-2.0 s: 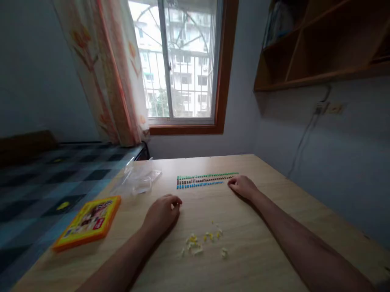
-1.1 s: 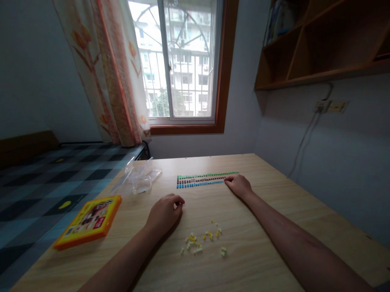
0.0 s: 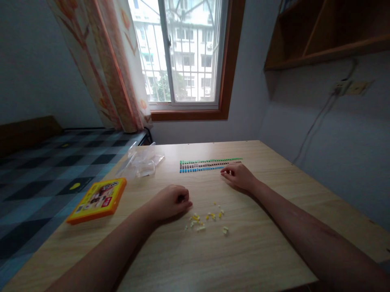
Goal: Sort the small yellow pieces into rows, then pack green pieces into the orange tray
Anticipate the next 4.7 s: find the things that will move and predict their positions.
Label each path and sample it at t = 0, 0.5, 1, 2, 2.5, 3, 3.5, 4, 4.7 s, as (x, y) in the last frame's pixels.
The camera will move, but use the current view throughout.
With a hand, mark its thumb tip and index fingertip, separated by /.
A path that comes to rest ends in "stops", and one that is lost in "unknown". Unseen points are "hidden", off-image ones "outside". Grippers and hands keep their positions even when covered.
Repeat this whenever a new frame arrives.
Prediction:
small pale yellow piece: hidden hidden (193, 216) (190, 207) (190, 204) (192, 197) (192, 194) (192, 194) (198, 194)
small pale yellow piece: (225, 229) (225, 229) (227, 230) (223, 221) (219, 198) (209, 193) (206, 192) (205, 192) (203, 194)
left hand: (189, 205)/(183, 208) (192, 220)/(188, 219) (194, 215)/(185, 220) (193, 209)/(182, 213) (193, 205)/(182, 210) (191, 198)/(186, 203) (189, 196)/(194, 195) (189, 195)/(195, 196) (191, 196)/(200, 193)
right hand: (223, 174)/(222, 175) (218, 188)/(222, 191) (231, 234)/(233, 228) (228, 223)/(223, 222) (223, 199)/(222, 200) (212, 195)/(210, 197) (209, 190)/(206, 190) (207, 191)/(206, 195) (207, 188)/(207, 191)

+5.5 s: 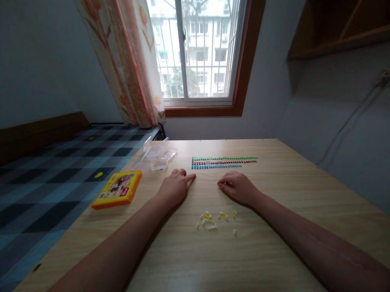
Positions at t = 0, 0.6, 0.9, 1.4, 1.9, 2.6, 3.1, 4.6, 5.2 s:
small pale yellow piece: hidden hidden hidden hidden (214, 228) (212, 226) (213, 231) (213, 193) (210, 191)
left hand: (192, 180)/(195, 178) (187, 178)/(193, 175) (185, 178)/(193, 175) (189, 176)/(192, 175) (189, 175)/(192, 172) (184, 176)/(190, 166) (185, 176)/(192, 167) (191, 177)/(195, 177) (183, 173)/(188, 171)
right hand: (220, 185)/(219, 188) (221, 185)/(220, 189) (221, 185)/(220, 189) (221, 186)/(220, 189) (221, 186)/(220, 189) (217, 226)/(219, 233) (218, 234)/(217, 240) (216, 195)/(214, 197) (215, 194)/(210, 194)

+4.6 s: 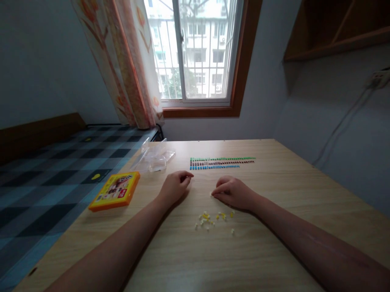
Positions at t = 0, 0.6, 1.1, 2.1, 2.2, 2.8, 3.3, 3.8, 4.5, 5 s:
small pale yellow piece: (211, 194) (208, 191) (192, 173) stops
small pale yellow piece: hidden hidden hidden hidden hidden (202, 216) (201, 211) (202, 196) (200, 191) (200, 193)
small pale yellow piece: hidden hidden hidden hidden hidden hidden (205, 212) (211, 192) stops
left hand: (189, 178)/(193, 178) (181, 174)/(186, 172) (186, 177)/(190, 173) (195, 184)/(190, 192) (198, 198)/(189, 204) (198, 219)/(203, 218) (198, 210)/(202, 212) (199, 198)/(204, 199) (197, 189)/(202, 189) (195, 191)/(198, 192)
right hand: (215, 195)/(212, 198) (213, 194)/(209, 195) (196, 174)/(194, 174) (200, 170)/(197, 171) (202, 168)/(199, 169) (212, 204)/(209, 206) (209, 209)/(207, 214) (214, 192)/(211, 195) (212, 194)/(212, 195) (217, 185)/(214, 186)

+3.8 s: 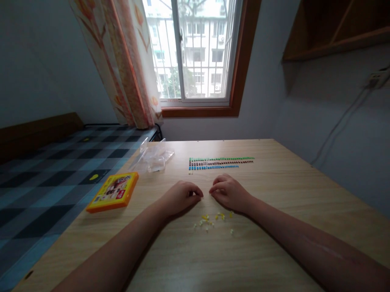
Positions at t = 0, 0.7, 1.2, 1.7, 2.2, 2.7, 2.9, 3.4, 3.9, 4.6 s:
small pale yellow piece: hidden hidden hidden hidden hidden (197, 230) (197, 228) (201, 203) (199, 200) hidden
left hand: (198, 198)/(203, 200) (196, 189)/(201, 190) (194, 191)/(197, 193) (199, 192)/(202, 194) (195, 219)/(192, 219) (195, 231)/(198, 226) (194, 230)/(197, 228) (199, 203)/(202, 205) (197, 197)/(199, 198) (203, 204)/(204, 206)
right hand: (213, 193)/(210, 195) (212, 194)/(211, 195) (216, 185)/(213, 187) (210, 193)/(209, 194) (205, 221)/(203, 222) (203, 225)/(202, 230) (209, 201)/(210, 204) (217, 191)/(216, 193) (217, 192)/(216, 193) (237, 210)/(234, 209)

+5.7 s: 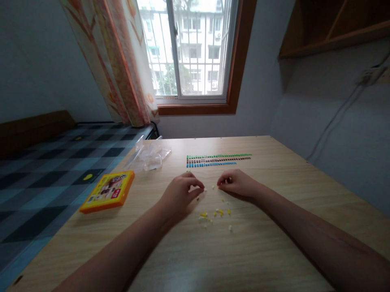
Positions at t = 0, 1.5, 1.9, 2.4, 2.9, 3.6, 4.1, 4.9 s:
small pale yellow piece: (230, 229) (230, 229) (230, 227) (225, 185) (221, 178) (221, 181) (223, 187) (203, 176)
left hand: (202, 190)/(204, 192) (198, 192)/(196, 196) (197, 187)/(195, 193) (192, 182)/(191, 187) (205, 217)/(209, 217) (193, 186)/(195, 190) (191, 187)/(193, 189) (182, 168)/(187, 177)
right hand: (221, 187)/(218, 188) (234, 219)/(229, 213) (236, 227)/(231, 230) (227, 187)/(225, 189) (223, 179)/(221, 181) (224, 182)/(221, 184) (227, 186)/(224, 189) (205, 176)/(204, 178)

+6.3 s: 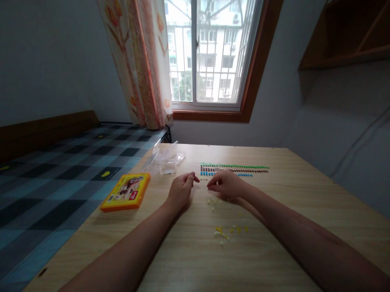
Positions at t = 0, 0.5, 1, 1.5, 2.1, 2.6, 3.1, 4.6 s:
small pale yellow piece: (208, 202) (208, 200) (213, 188) (212, 188) (212, 186) (209, 184) (211, 186) (209, 180)
right hand: (210, 187)/(207, 188) (211, 202)/(208, 204) (216, 188)/(213, 190) (214, 186)/(211, 185) (215, 186)/(211, 188) (214, 185)/(209, 187) (212, 185)/(212, 186) (211, 179)/(208, 181)

